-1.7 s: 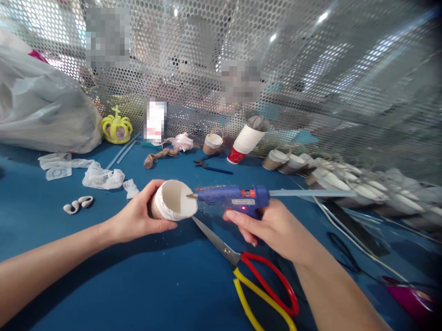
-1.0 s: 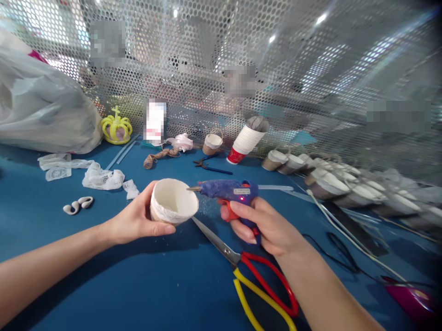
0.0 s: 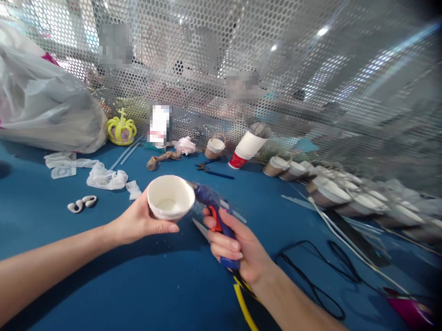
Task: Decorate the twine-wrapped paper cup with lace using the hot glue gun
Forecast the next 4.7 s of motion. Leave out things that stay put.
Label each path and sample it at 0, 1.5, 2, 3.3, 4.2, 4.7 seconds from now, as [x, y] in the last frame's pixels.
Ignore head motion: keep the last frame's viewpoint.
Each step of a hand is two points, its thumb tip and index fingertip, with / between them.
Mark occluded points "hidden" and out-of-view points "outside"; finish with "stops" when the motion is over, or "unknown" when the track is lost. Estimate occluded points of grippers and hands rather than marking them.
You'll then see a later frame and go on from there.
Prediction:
blue hot glue gun: [215, 206] [232, 208] [233, 210] [228, 195] [227, 201] [238, 199]
left hand: [180, 227]/[178, 186] [178, 215]/[167, 184] [176, 210]/[166, 182] [179, 214]/[174, 188] [181, 219]/[172, 184] [180, 225]/[175, 189]
right hand: [219, 212]/[207, 214] [219, 218]/[221, 216] [222, 221]/[223, 219] [227, 203]/[219, 215] [220, 207]/[215, 222] [225, 210]/[223, 222]

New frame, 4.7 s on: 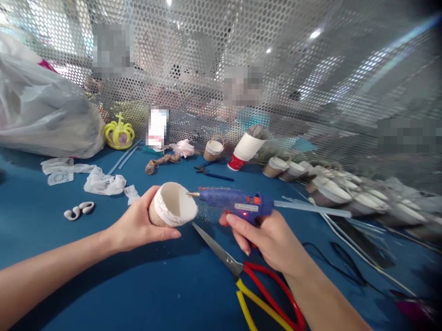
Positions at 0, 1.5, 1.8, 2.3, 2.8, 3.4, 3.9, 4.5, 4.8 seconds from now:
twine-wrapped paper cup with lace rim: [173, 205] [172, 206] [172, 208] [173, 209] [177, 220] [178, 227] [178, 230] [180, 235] [180, 243]
blue hot glue gun: [237, 202] [233, 197] [224, 202] [230, 207] [238, 210] [235, 208] [237, 210] [234, 209] [239, 209]
left hand: [178, 231]/[173, 193] [177, 235]/[170, 190] [179, 242]/[176, 196] [180, 235]/[174, 194] [178, 257]/[183, 208] [176, 265]/[186, 210] [174, 272]/[188, 216] [177, 282]/[193, 212] [169, 289]/[195, 242]
right hand: [224, 214]/[223, 227] [236, 200]/[226, 216] [226, 205]/[215, 223] [222, 215]/[225, 230] [230, 222]/[235, 234] [231, 220]/[233, 233] [240, 219]/[238, 234] [238, 216]/[230, 227] [238, 222]/[232, 234]

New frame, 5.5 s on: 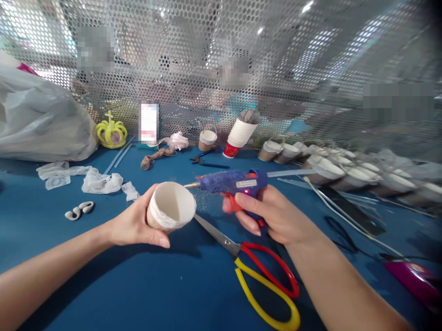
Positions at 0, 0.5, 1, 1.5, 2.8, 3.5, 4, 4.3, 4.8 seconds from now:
twine-wrapped paper cup with lace rim: [171, 208] [168, 195] [169, 199] [168, 197] [163, 189] [163, 187] [167, 199] stops
blue hot glue gun: [235, 184] [234, 190] [228, 193] [227, 193] [227, 195] [236, 190] [225, 183] [221, 185] [226, 192]
left hand: [171, 243]/[177, 193] [173, 216]/[165, 183] [175, 221]/[167, 185] [175, 218]/[166, 184] [170, 206]/[156, 176] [170, 206]/[158, 176] [169, 222]/[175, 185] [169, 222]/[173, 186] [173, 221]/[171, 190]
right hand: [233, 194]/[227, 205] [222, 202]/[237, 222] [217, 204]/[234, 224] [217, 201]/[229, 218] [215, 205]/[231, 222] [225, 202]/[226, 213] [225, 184]/[219, 203] [220, 188]/[215, 206] [218, 205]/[238, 222]

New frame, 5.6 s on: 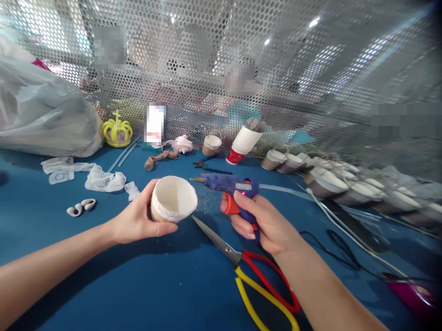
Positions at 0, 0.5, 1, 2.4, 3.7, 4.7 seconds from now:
blue hot glue gun: [233, 188] [229, 192] [233, 193] [226, 195] [225, 191] [228, 195]
left hand: [176, 226]/[174, 186] [176, 220]/[171, 184] [177, 226]/[173, 190] [176, 220]/[166, 183] [171, 213]/[163, 180] [173, 222]/[171, 191]
right hand: [232, 191]/[228, 209] [224, 199]/[220, 214] [226, 204]/[232, 219] [218, 205]/[220, 220] [223, 195]/[217, 211] [223, 204]/[228, 217]

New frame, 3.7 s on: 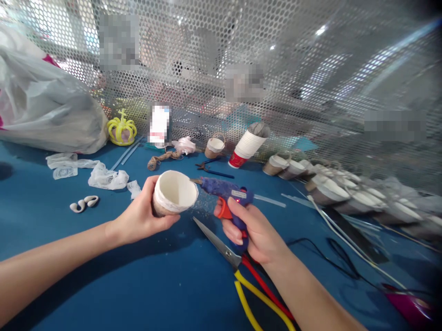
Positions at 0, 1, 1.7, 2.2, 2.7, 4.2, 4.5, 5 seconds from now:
twine-wrapped paper cup with lace rim: [175, 194] [178, 203] [174, 196] [175, 197] [173, 193] [176, 199] [174, 195] [172, 191]
blue hot glue gun: [229, 194] [232, 198] [237, 201] [237, 201] [237, 202] [239, 203] [239, 204] [240, 206]
left hand: [174, 213]/[167, 180] [176, 222]/[174, 192] [178, 216]/[173, 181] [178, 216]/[174, 181] [176, 210]/[172, 178] [177, 215]/[175, 181] [176, 211]/[173, 178] [174, 206]/[170, 173]
right hand: [227, 198]/[220, 214] [226, 207]/[231, 220] [227, 212]/[240, 230] [226, 211]/[246, 233] [226, 214]/[234, 225] [230, 213]/[241, 232] [230, 215]/[243, 233] [228, 216]/[236, 227]

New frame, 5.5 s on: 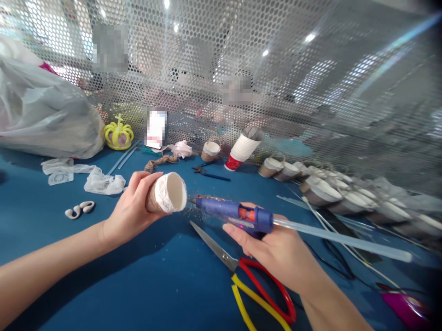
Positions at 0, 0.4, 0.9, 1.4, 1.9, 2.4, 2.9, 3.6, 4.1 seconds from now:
twine-wrapped paper cup with lace rim: [166, 193] [169, 196] [171, 199] [171, 197] [172, 198] [167, 207] [169, 211] [165, 202] [168, 199]
blue hot glue gun: [235, 211] [239, 198] [231, 195] [233, 196] [237, 199] [226, 200] [213, 208] [224, 207] [224, 208]
left hand: [168, 207]/[163, 175] [174, 217]/[166, 181] [177, 225]/[173, 183] [175, 224]/[169, 184] [174, 223]/[169, 184] [172, 233]/[180, 211] [177, 237]/[186, 212] [181, 225]/[178, 199] [178, 220]/[169, 187]
right hand: [225, 225]/[240, 241] [233, 206]/[226, 219] [231, 200]/[224, 215] [229, 203]/[220, 217] [229, 210]/[223, 219] [232, 203]/[219, 216] [218, 211]/[204, 220] [215, 214]/[206, 225] [215, 215]/[209, 226]

